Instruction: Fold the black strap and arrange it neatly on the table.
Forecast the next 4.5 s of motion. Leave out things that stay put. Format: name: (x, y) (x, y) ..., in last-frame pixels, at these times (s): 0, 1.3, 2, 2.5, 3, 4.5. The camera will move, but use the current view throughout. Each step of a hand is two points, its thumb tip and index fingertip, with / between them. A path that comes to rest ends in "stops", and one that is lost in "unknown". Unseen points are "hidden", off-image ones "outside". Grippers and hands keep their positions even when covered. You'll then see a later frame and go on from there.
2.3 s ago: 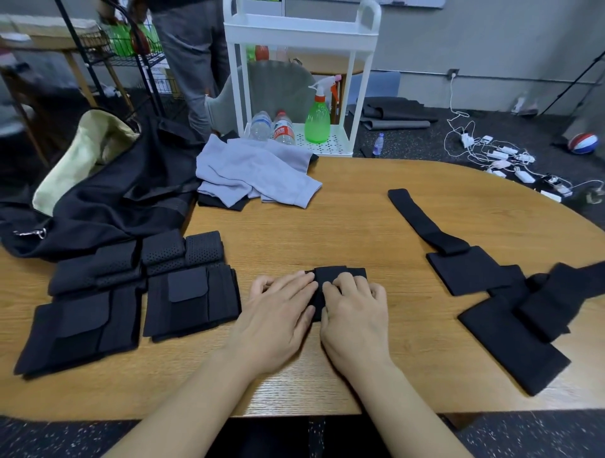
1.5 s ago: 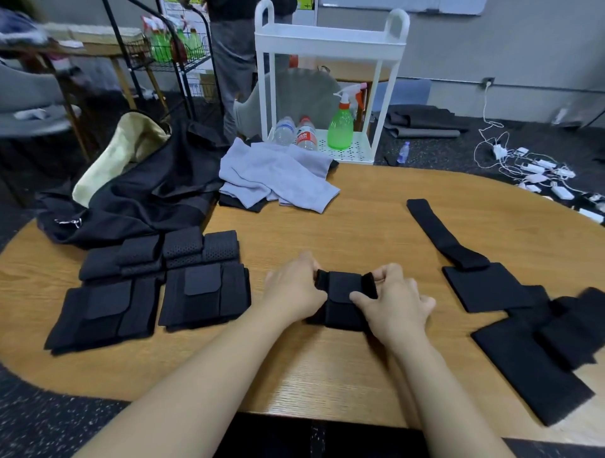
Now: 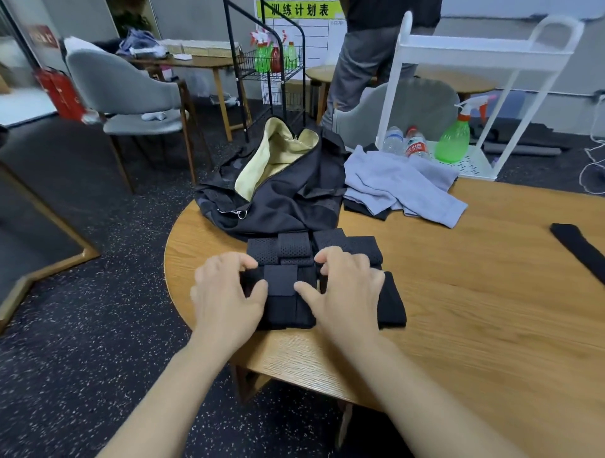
black wrist wrap with strap: (584, 251) (584, 251) outside outside outside outside
left hand: (262, 278)/(254, 264) (498, 293)/(492, 277) (518, 311)/(513, 298) (545, 333)/(540, 332) (536, 350)/(534, 341) (532, 370)/(554, 335)
right hand: (294, 276)/(314, 255) (572, 317)/(563, 301) (595, 337)/(564, 318) outside/(581, 327) (555, 311)/(531, 294) (573, 395)/(568, 338)

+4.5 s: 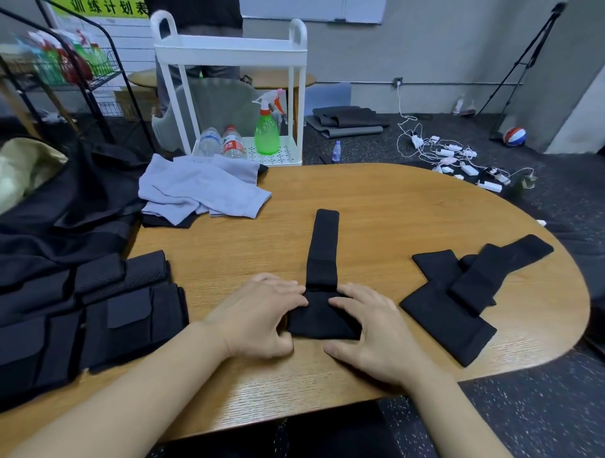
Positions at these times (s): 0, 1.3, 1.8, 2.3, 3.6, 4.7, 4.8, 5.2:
black wrist wrap with strap: (322, 304) (327, 288) (316, 295) (301, 315) (288, 274) (280, 312) (282, 309) (273, 310)
left hand: (297, 331)/(316, 292) (318, 290)/(311, 265) (306, 320)/(302, 322) (301, 327)/(295, 311) (275, 279)/(272, 257) (264, 322)/(270, 294) stops
right hand: (320, 340)/(325, 291) (335, 293)/(353, 258) (324, 304)/(322, 296) (307, 322)/(302, 311) (307, 274)/(311, 253) (276, 276)/(284, 238) (270, 267)/(281, 234) (284, 280)/(272, 278)

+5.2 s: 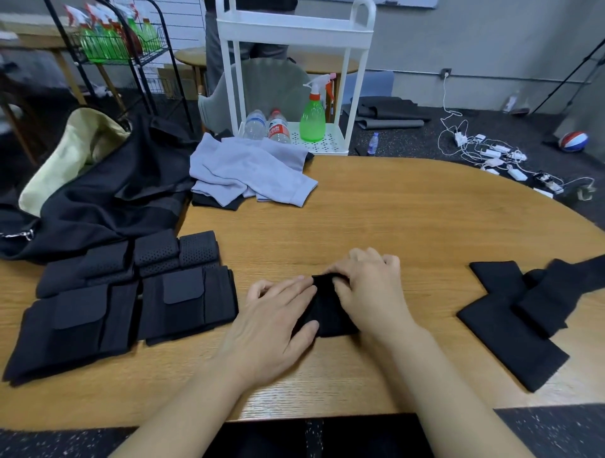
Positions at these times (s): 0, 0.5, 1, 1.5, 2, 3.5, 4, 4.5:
black wrist wrap with strap: (329, 306) (326, 298) (325, 304) (332, 302) (309, 310) (114, 309) (110, 310) (83, 309)
left hand: (319, 316)/(317, 284) (317, 321)/(313, 286) (316, 304)/(316, 278) (314, 302)/(303, 290) (281, 300)/(274, 292) (39, 303)/(37, 302) (80, 306)/(51, 301) (139, 280)/(115, 268)
right hand: (336, 275)/(323, 272) (326, 310)/(331, 302) (339, 284)/(332, 285) (344, 285)/(367, 290) (317, 291)/(337, 294) (115, 280)/(138, 258) (89, 307)/(112, 278) (179, 278)/(182, 263)

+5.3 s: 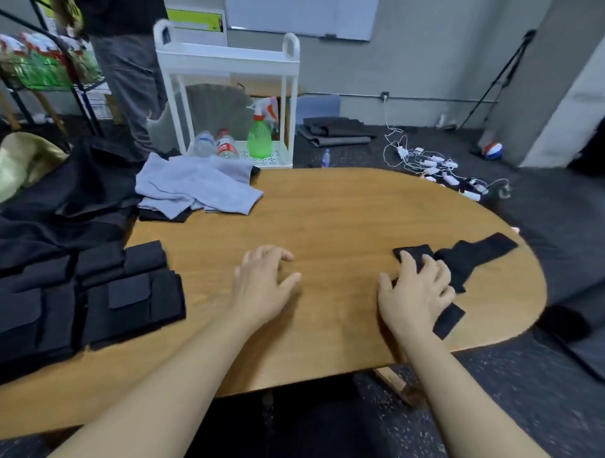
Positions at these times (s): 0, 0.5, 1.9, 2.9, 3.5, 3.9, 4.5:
black wrist wrap with strap: (452, 262) (363, 250) (285, 269) (289, 291) stops
black wrist wrap with strap: (437, 310) (366, 299) (404, 282) stops
left hand: (297, 269)/(291, 257) (297, 278)/(292, 267) (267, 283)/(275, 264) (270, 299)/(279, 279) (275, 306)/(284, 283) (283, 323)/(287, 282) (271, 304)/(287, 291)
right hand: (385, 271)/(402, 253) (329, 280)/(343, 257) (387, 268)/(385, 257) (280, 265)/(284, 247) (291, 242)/(287, 231) (313, 262)/(305, 248) (297, 314)/(296, 280)

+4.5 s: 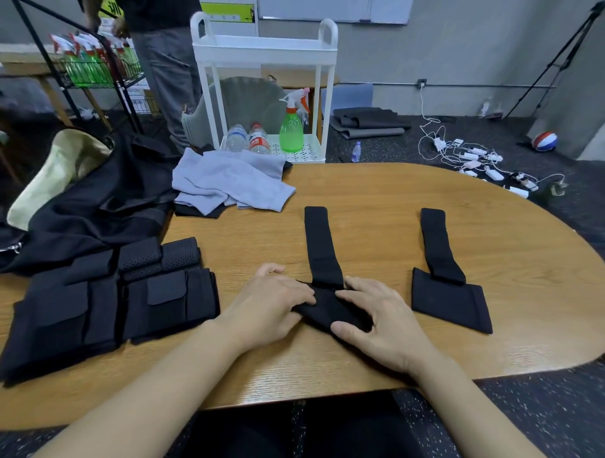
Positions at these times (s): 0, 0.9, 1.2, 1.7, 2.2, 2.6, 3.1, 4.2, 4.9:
black wrist wrap with strap: (329, 302) (332, 289) (328, 291) (329, 293) (327, 294) (329, 311) (336, 299) (328, 276) (311, 290)
left hand: (305, 308)/(321, 296) (325, 286)/(316, 277) (324, 291)/(310, 276) (317, 288)/(317, 275) (325, 324)/(331, 288) (314, 313)/(307, 321) (326, 288)/(324, 287) (322, 277)/(305, 236) (302, 302)/(303, 282)
right hand: (333, 323)/(332, 284) (331, 298)/(336, 280) (333, 300)/(339, 287) (343, 300)/(353, 266) (337, 307)/(329, 282) (335, 333)/(333, 312) (345, 300)/(344, 295) (343, 259)/(360, 268) (319, 298)/(313, 271)

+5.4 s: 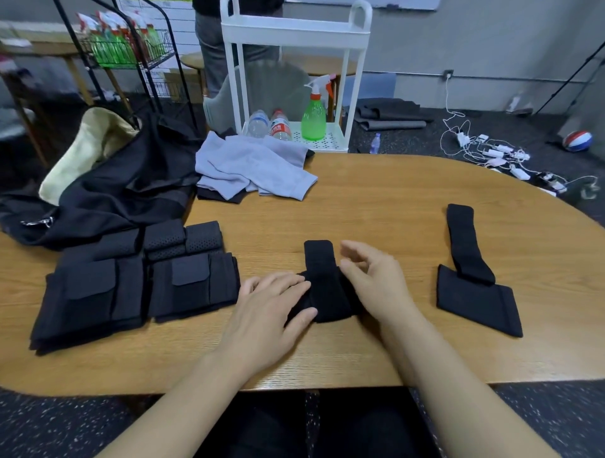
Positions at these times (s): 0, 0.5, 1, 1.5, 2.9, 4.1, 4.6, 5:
black wrist wrap with strap: (326, 293) (333, 293) (327, 297) (325, 295) (211, 280) (199, 281) (191, 276) (191, 276)
left hand: (316, 307)/(311, 285) (315, 304)/(316, 285) (315, 306)/(315, 281) (314, 307)/(311, 274) (178, 271)/(164, 254) (183, 287)/(184, 271) (296, 267)/(291, 242) (372, 271)/(368, 246)
right hand: (340, 261)/(339, 240) (331, 249)/(320, 244) (341, 277)/(329, 273) (330, 307)/(325, 300) (225, 265)/(246, 242) (210, 281)/(213, 271) (332, 266)/(334, 251) (471, 290)/(471, 274)

